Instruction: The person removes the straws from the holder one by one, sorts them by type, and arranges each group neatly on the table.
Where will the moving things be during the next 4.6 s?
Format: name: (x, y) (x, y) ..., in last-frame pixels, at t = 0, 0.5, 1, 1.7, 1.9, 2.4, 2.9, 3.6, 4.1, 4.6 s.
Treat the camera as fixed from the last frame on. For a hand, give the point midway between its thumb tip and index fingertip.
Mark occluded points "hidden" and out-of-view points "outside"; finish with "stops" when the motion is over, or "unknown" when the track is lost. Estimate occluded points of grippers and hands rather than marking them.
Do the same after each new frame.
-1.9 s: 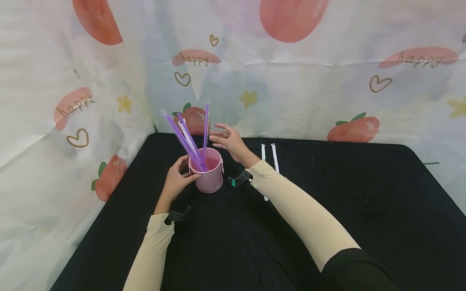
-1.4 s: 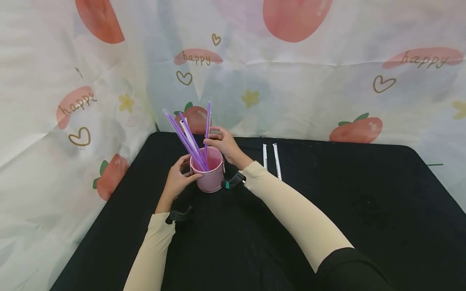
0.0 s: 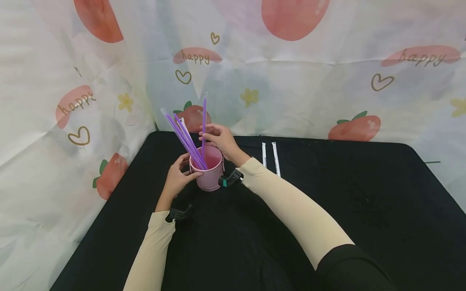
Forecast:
purple wrapped straw: (204, 129) (206, 124) (210, 118) (230, 103) (237, 104) (258, 112) (282, 127) (318, 149) (332, 157) (338, 165)
right hand: (210, 131) (213, 122) (216, 111) (236, 96) (243, 95) (264, 103) (286, 115) (321, 134) (335, 141) (338, 148)

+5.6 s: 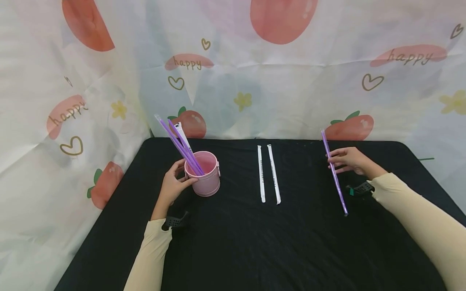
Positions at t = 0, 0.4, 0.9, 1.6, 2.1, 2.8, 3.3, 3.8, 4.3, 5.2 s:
right hand: (333, 158) (333, 160) (334, 164) (335, 165) (337, 164) (339, 163) (338, 153) (331, 141) (304, 133) (228, 139)

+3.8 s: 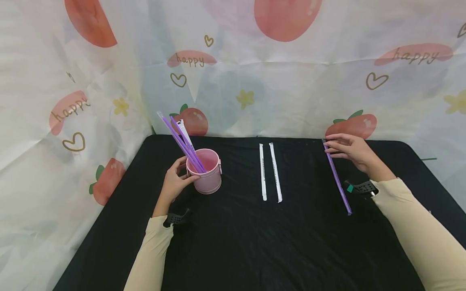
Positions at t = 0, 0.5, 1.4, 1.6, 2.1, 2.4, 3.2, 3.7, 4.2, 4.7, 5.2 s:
right hand: (334, 141) (306, 132) (230, 137) (220, 137) (208, 140) (206, 142) (203, 145) (202, 149) (202, 155) (202, 152) (202, 147)

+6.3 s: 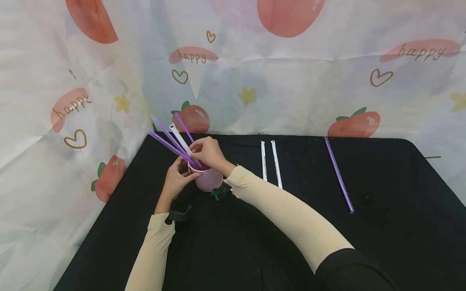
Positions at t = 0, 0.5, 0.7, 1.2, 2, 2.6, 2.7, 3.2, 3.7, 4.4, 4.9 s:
white paper-wrapped straw: (188, 148) (189, 146) (192, 144) (194, 140) (199, 132) (202, 123) (204, 122) (207, 114) (214, 105) (241, 106) (264, 124)
right hand: (199, 152) (200, 151) (200, 148) (202, 143) (206, 130) (209, 119) (210, 118) (214, 111) (221, 102) (246, 104) (269, 118)

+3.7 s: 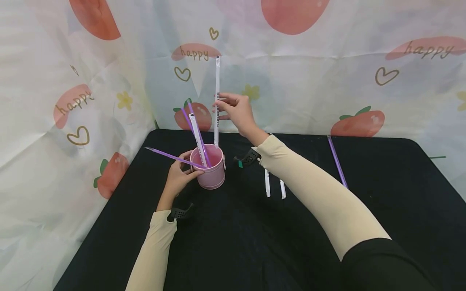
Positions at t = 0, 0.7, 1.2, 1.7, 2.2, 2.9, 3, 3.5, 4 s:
white paper-wrapped straw: (217, 103) (244, 104) (267, 122) (286, 138) (295, 151) (294, 160) (294, 161) (293, 164) (292, 168)
right hand: (224, 99) (249, 102) (272, 117) (292, 130) (300, 142) (299, 152) (299, 153) (298, 156) (297, 159)

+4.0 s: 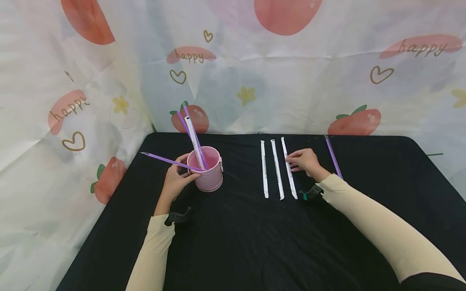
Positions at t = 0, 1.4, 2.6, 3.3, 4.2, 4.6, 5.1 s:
right hand: (294, 159) (294, 162) (297, 157) (300, 145) (296, 134) (283, 131) (259, 131)

